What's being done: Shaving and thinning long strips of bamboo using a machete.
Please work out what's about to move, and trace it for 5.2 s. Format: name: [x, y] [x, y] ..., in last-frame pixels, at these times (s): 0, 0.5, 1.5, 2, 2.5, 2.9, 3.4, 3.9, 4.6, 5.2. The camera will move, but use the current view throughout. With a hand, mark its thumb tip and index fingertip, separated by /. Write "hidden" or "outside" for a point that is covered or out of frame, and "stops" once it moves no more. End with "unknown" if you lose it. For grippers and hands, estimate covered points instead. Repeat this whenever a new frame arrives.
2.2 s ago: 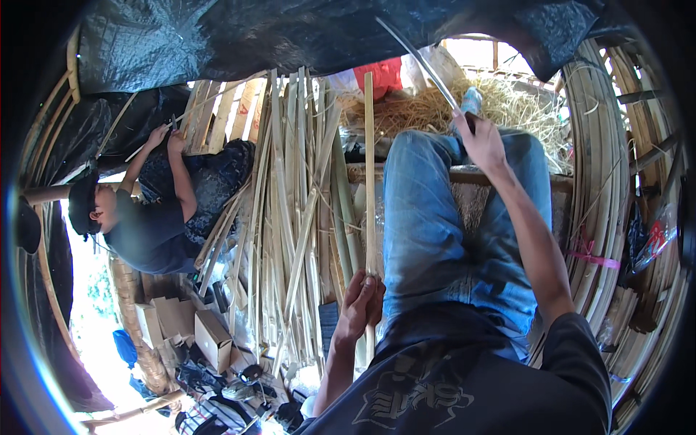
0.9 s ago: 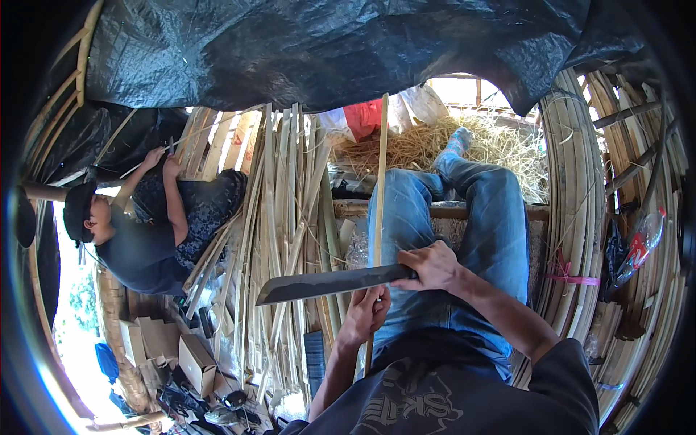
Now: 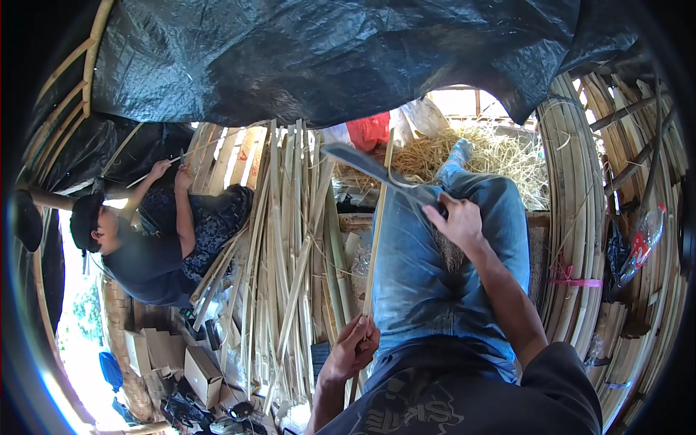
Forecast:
machete: [386, 176] [387, 182] [456, 157] [450, 160] [449, 159] [455, 145] [463, 143] [467, 150] [456, 155] [419, 189]
long bamboo strip: [373, 261] [372, 268] [367, 241] [366, 222] [389, 221] [406, 239] [409, 243] [410, 266] [373, 276] [270, 279]
left hand: [361, 319]/[367, 338] [354, 340]/[360, 360] [379, 304]/[369, 294] [365, 281]/[374, 271] [386, 279]/[388, 287] [396, 272]/[400, 287] [401, 268]/[404, 281] [401, 284]/[402, 298] [373, 282]/[370, 283] [267, 278]/[266, 278]
right hand: [422, 211]/[439, 205] [426, 213]/[443, 208] [462, 171]/[455, 199] [456, 173]/[450, 200] [450, 173]/[448, 199] [447, 174]/[440, 189] [446, 184]/[435, 176] [457, 181]/[440, 175] [451, 186]/[428, 175] [422, 206]/[399, 203]

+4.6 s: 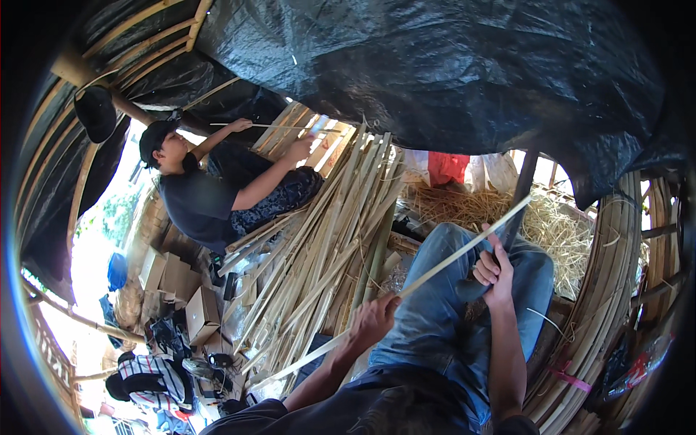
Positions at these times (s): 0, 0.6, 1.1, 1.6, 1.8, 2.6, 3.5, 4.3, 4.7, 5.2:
machete: [514, 217] [471, 235] [511, 228] [517, 225] [523, 225] [514, 230] [403, 278] [406, 275] [412, 274] [415, 267]
long bamboo strip: [400, 296] [310, 259] [370, 269] [406, 291] [411, 284] [430, 293] [417, 283] [421, 275] [434, 276] [429, 280]
left hand: [398, 300]/[395, 300] [308, 257]/[307, 257] [365, 281]/[360, 285] [399, 302]/[394, 301] [403, 295]/[398, 296] [410, 316]/[404, 327] [408, 297]/[406, 318] [411, 297]/[409, 311] [420, 308]/[419, 317] [412, 305]/[410, 320]
right hand: [499, 244]/[484, 227] [468, 252]/[450, 241] [500, 242]/[484, 229] [508, 249]/[492, 234] [510, 252]/[499, 240] [506, 237]/[490, 242] [424, 304]/[444, 292] [432, 303]/[454, 292] [440, 306]/[463, 296] [446, 298]/[469, 286]

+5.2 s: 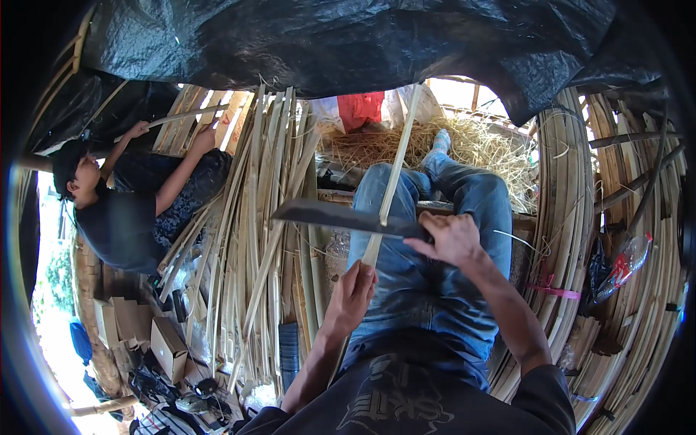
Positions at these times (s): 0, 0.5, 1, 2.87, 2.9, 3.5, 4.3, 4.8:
machete: [359, 221] [361, 224] [386, 201] [414, 230] [419, 213] [467, 133] [470, 131] [458, 134]
long bamboo strip: [380, 231] [385, 215] [383, 217] [404, 207] [407, 205] [407, 210] [414, 200] [399, 200]
left hand: [370, 264]/[373, 280] [374, 262]/[376, 278] [368, 270]/[370, 285] [374, 276]/[374, 285] [374, 277]/[375, 288] [373, 287]/[374, 293] [374, 280]/[374, 289] [362, 286]/[364, 296]
right hand: [403, 244]/[424, 225] [411, 239]/[438, 222] [435, 225]/[455, 203] [458, 236]/[476, 214] [468, 222]/[486, 206] [495, 185]/[511, 186] [493, 186]/[506, 183] [485, 181]/[501, 171]

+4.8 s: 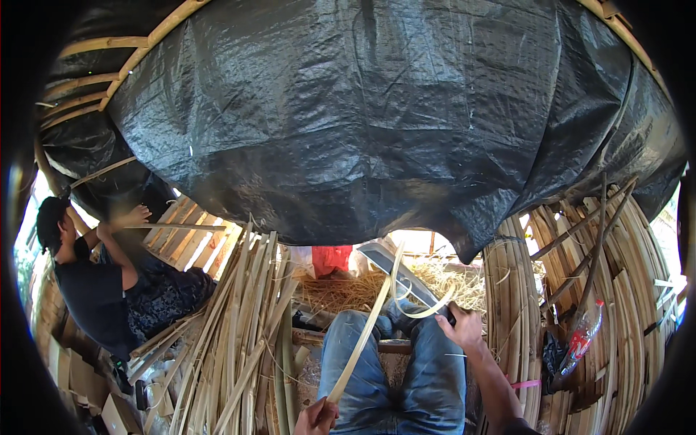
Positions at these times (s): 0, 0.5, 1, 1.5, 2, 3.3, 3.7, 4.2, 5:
machete: [411, 283] [357, 349] [454, 237] [437, 300] [369, 294] [328, 346] [408, 269] [347, 332] [408, 280]
long bamboo strip: [362, 339] [351, 323] [358, 363] [356, 352] [355, 351] [362, 355] [363, 371] [372, 357] [368, 367]
left hand: [333, 406]/[334, 414] [325, 395]/[329, 402] [328, 429]/outside [326, 416]/[332, 425] [331, 410]/[339, 416] [351, 391]/[350, 392] [343, 416]/[343, 419] [355, 394]/[356, 398] [338, 411]/[335, 410]
right hand: [435, 317]/[449, 306] [396, 356]/[416, 339] [459, 266]/[468, 277] [434, 297]/[438, 320] [394, 341]/[397, 333] [371, 366]/[395, 353] [428, 309]/[436, 317] [391, 363]/[403, 363] [432, 312]/[446, 311]

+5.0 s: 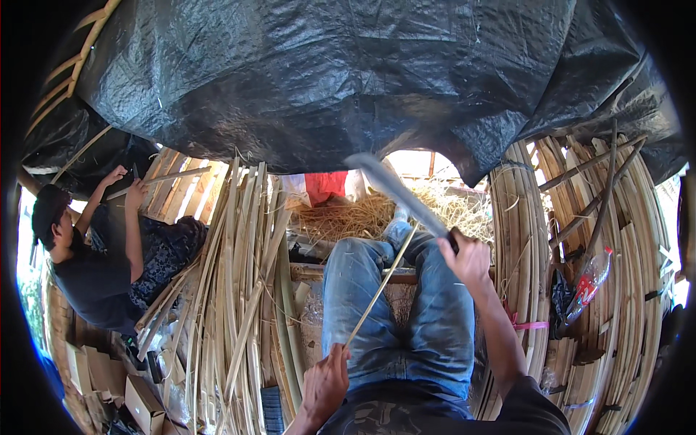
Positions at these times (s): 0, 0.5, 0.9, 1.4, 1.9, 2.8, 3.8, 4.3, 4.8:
machete: [411, 203] [405, 229] [330, 314] [385, 220] [468, 210] [349, 278] [312, 345] [390, 201] [418, 193]
long bamboo strip: [372, 302] [371, 298] [369, 288] [368, 297] [372, 302] [361, 298] [366, 301] [356, 315] [363, 304]
left hand: [344, 354]/[341, 353] [354, 341]/[360, 359] [353, 338]/[359, 346] [350, 350]/[351, 362] [349, 357]/[352, 371] [344, 355]/[346, 378] [352, 348]/[355, 370] [342, 370]/[343, 390] [341, 365]/[343, 388]
right hand: [438, 239]/[453, 238] [428, 280]/[437, 289] [378, 334]/[400, 314] [423, 246]/[440, 236] [481, 229]/[467, 256] [399, 290]/[421, 274] [368, 355]/[388, 332] [416, 240]/[427, 239] [435, 248]/[430, 273]

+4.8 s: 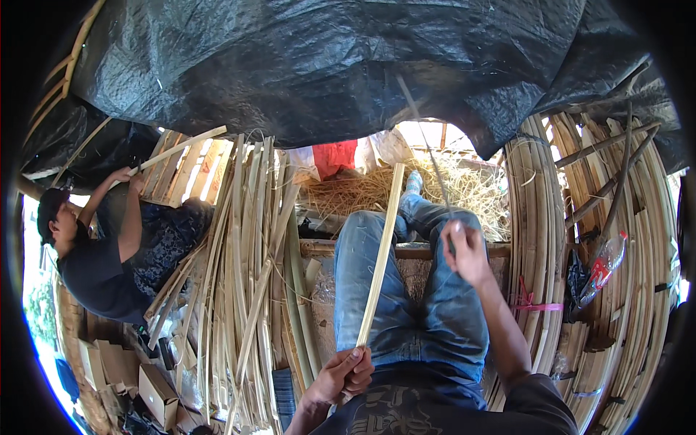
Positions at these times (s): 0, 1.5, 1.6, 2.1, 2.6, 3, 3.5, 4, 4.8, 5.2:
machete: [433, 163] [335, 290] [330, 308] [366, 239] [389, 211] [384, 222] [395, 212] [420, 179] [330, 309] [396, 188]
long bamboo strip: [377, 281] [375, 272] [373, 273] [364, 275] [360, 286] [366, 286] [365, 289] [366, 294] [378, 272] [377, 289]
left hand: [355, 346]/[356, 370] [368, 316]/[370, 333] [366, 319]/[368, 334] [356, 325]/[358, 339] [356, 333]/[352, 323] [357, 330]/[352, 325] [354, 336]/[352, 335] [347, 343]/[351, 346] [365, 329]/[360, 347] [361, 344]/[356, 360]
right hand: [452, 221]/[446, 248] [390, 312]/[406, 297] [385, 322]/[403, 302] [407, 281]/[425, 269] [417, 258]/[439, 249] [416, 268]/[434, 256] [425, 259]/[444, 247] [447, 230]/[463, 230] [389, 328]/[407, 308] [425, 247]/[438, 245]

